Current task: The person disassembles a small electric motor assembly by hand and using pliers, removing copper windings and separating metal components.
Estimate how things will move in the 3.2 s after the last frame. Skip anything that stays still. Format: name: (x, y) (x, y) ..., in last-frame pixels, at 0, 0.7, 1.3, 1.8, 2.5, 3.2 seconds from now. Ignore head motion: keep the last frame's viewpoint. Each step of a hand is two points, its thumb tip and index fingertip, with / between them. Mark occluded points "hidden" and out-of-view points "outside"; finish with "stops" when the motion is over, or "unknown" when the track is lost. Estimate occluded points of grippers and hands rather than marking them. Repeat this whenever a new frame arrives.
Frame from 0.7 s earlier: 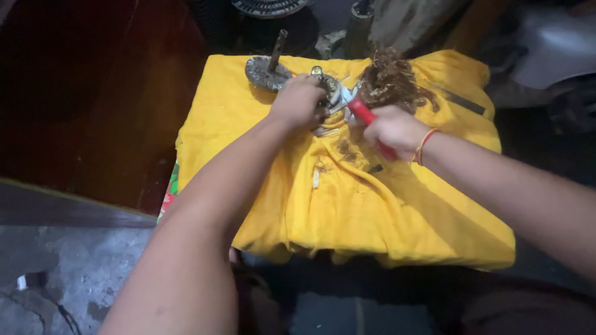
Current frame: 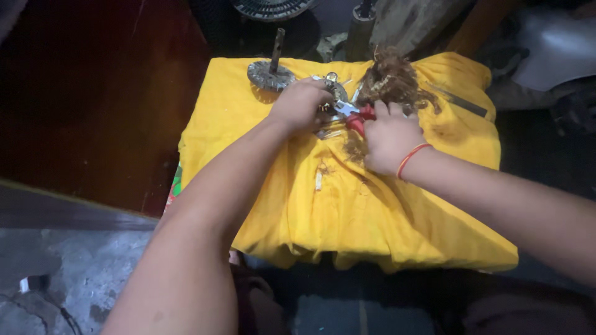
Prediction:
red-handled pliers: (357, 116) (355, 112) (359, 122) (379, 102) (367, 113) (351, 113)
left hand: (326, 121)/(330, 104) (322, 116)/(329, 97) (327, 111)/(327, 95) (334, 115)/(332, 99) stops
right hand: (370, 158)/(371, 132) (371, 137)/(375, 124) (368, 154)/(356, 141) (384, 132)/(365, 115) (381, 148)/(385, 128) (353, 133)/(356, 126)

